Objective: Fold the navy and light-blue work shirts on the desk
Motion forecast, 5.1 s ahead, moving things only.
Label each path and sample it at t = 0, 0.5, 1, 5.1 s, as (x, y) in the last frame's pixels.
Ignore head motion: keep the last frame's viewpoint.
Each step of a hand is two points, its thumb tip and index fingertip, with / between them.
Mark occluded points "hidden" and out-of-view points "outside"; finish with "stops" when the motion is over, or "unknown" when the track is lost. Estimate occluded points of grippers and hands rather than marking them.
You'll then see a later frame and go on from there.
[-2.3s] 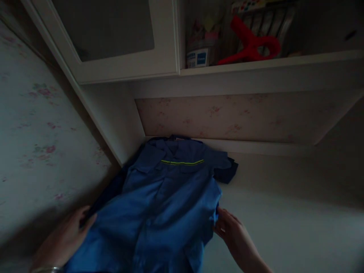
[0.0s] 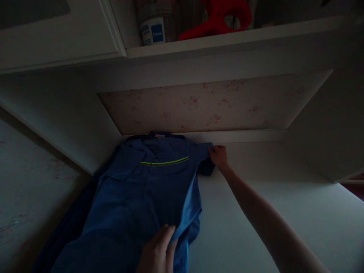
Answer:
light-blue work shirt: (145, 205) (219, 230) (211, 211) (216, 225)
left hand: (172, 241)/(179, 226) outside/(290, 265) (163, 183)/(164, 178) (150, 162)/(145, 158)

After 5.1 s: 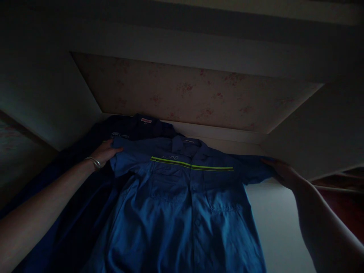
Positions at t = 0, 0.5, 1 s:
light-blue work shirt: (185, 212) (188, 208) (186, 183)
left hand: (129, 146)/(125, 141) (175, 140)/(172, 144) (176, 135)/(175, 133)
right hand: (261, 159)/(258, 157) (224, 143)/(221, 144) unknown

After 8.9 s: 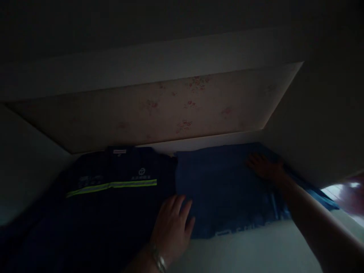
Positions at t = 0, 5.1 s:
navy work shirt with thin yellow stripes: (108, 224) (183, 246)
right hand: (249, 163)/(246, 157) (293, 251)/(271, 240)

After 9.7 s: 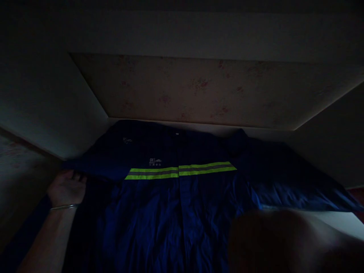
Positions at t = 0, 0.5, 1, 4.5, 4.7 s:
navy work shirt with wide reflective stripe: (179, 212) (181, 214) (182, 216) (189, 198) (198, 201)

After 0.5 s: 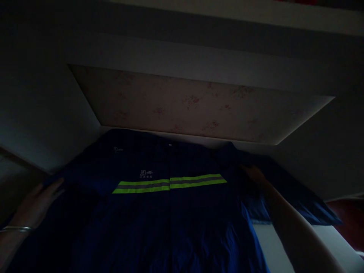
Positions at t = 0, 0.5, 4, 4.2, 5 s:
navy work shirt with wide reflective stripe: (169, 231) (171, 234) (179, 213) (188, 216) (257, 184)

